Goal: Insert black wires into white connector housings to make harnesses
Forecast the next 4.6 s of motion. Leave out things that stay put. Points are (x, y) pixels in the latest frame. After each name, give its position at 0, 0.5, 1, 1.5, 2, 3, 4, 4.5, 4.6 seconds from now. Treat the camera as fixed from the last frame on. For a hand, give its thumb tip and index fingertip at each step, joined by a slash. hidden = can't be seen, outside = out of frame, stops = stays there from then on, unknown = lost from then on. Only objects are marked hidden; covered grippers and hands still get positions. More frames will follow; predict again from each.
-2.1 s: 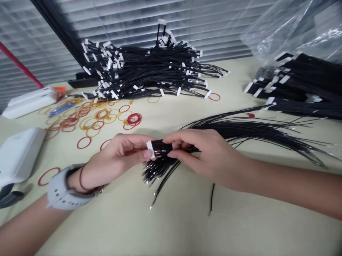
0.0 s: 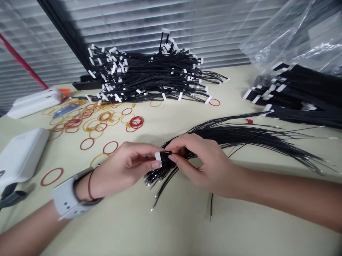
black wire harness with white connector: (166, 156) (165, 154) (167, 156) (164, 143) (166, 146) (166, 150) (175, 137) (167, 137) (168, 140)
left hand: (162, 164)/(173, 158) (162, 160)/(165, 164) (164, 162)/(165, 165) (158, 151)/(165, 146) (160, 156)/(165, 151) (160, 160)/(170, 152) (150, 140)/(152, 135) (152, 143)/(150, 146) (154, 148)/(152, 152)
right hand: (177, 156)/(168, 155) (176, 155)/(165, 152) (176, 154)/(168, 157) (175, 152)/(165, 153) (177, 155)/(168, 157) (174, 158)/(169, 164) (223, 179)/(201, 176) (189, 153)/(181, 157) (192, 153)/(184, 158)

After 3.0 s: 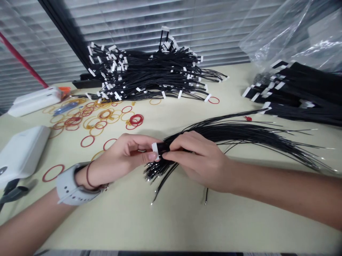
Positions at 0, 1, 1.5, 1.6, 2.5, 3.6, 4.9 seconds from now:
black wire harness with white connector: (165, 146) (174, 133) (166, 133) (167, 136) (170, 138) (170, 143) (172, 146)
left hand: (159, 156)/(169, 148) (150, 136)/(151, 131) (151, 139)/(149, 142) (153, 144)/(151, 148) (154, 147)/(155, 149) (156, 151)/(162, 153) (159, 157)/(168, 154)
right hand: (173, 153)/(167, 160) (221, 173)/(199, 171) (188, 150)/(180, 154) (191, 149)/(183, 154) (187, 140)/(184, 142) (188, 147)/(186, 153) (185, 154)/(183, 160)

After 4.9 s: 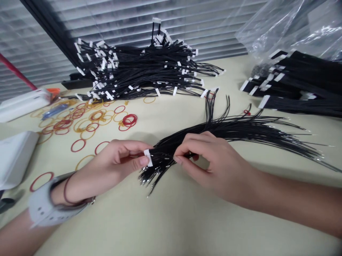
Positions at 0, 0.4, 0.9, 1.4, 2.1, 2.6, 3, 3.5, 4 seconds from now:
black wire harness with white connector: (166, 149) (164, 158) (163, 160) (164, 164) (164, 155) (164, 157) (164, 158) (165, 156) (165, 143)
left hand: (152, 161)/(162, 158) (156, 165)/(165, 162) (158, 164)/(166, 162) (162, 170)/(166, 169) (157, 161)/(165, 158) (156, 163)/(167, 156) (158, 164)/(168, 157) (160, 164)/(168, 160) (149, 150)/(153, 152)
right hand: (180, 157)/(178, 163) (174, 156)/(170, 161) (171, 160)/(166, 161) (175, 163)/(169, 170) (177, 157)/(173, 158) (176, 159)/(176, 166) (177, 162)/(171, 162) (175, 168)/(172, 173) (191, 161)/(190, 165)

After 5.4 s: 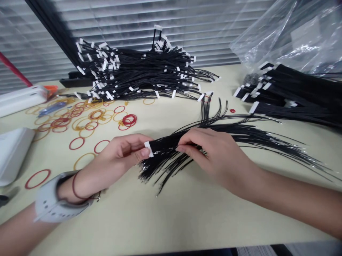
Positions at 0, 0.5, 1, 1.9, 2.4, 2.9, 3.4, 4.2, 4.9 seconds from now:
black wire harness with white connector: (166, 144) (165, 144) (167, 146) (167, 148) (167, 150) (167, 151) (166, 153) (164, 153) (163, 158)
left hand: (152, 150)/(158, 148) (153, 149)/(159, 147) (153, 152)/(163, 149) (154, 155)/(165, 147) (154, 156)/(163, 149) (155, 156)/(164, 150) (156, 159)/(164, 152) (156, 158)/(165, 148) (159, 160)/(168, 151)
right hand: (181, 146)/(181, 149) (182, 146)/(185, 154) (180, 150)/(184, 157) (179, 153)/(184, 160) (178, 155)/(182, 161) (179, 155)/(183, 162) (177, 155)/(180, 161) (172, 153)/(174, 159) (171, 156)/(174, 161)

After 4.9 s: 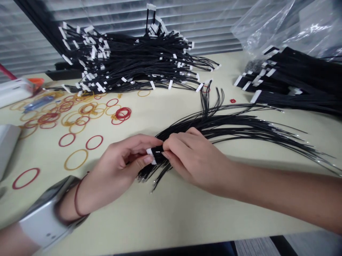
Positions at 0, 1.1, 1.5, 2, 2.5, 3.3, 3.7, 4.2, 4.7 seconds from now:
black wire harness with white connector: (159, 153) (160, 150) (162, 141) (158, 142) (160, 141) (162, 137) (160, 140) (159, 141) (159, 143)
left hand: (154, 155)/(164, 145) (157, 155)/(163, 140) (153, 148)/(160, 137) (151, 146)/(156, 134) (151, 146)/(157, 135) (147, 141)/(151, 130) (148, 144)/(152, 135) (148, 146)/(153, 136) (149, 147)/(154, 138)
right hand: (167, 151)/(170, 156) (165, 152)/(168, 157) (168, 147)/(167, 149) (168, 142)/(177, 153) (172, 147)/(168, 155) (182, 137)/(181, 140) (175, 148)/(166, 150) (177, 149)/(170, 151) (175, 153)/(169, 156)

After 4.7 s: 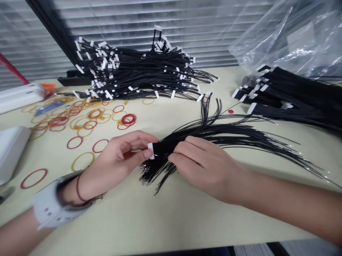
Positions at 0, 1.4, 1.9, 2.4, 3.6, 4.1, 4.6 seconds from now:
black wire harness with white connector: (164, 148) hidden hidden hidden hidden outside outside
right hand: (179, 157)/(172, 161) (205, 97)/(190, 89) unknown

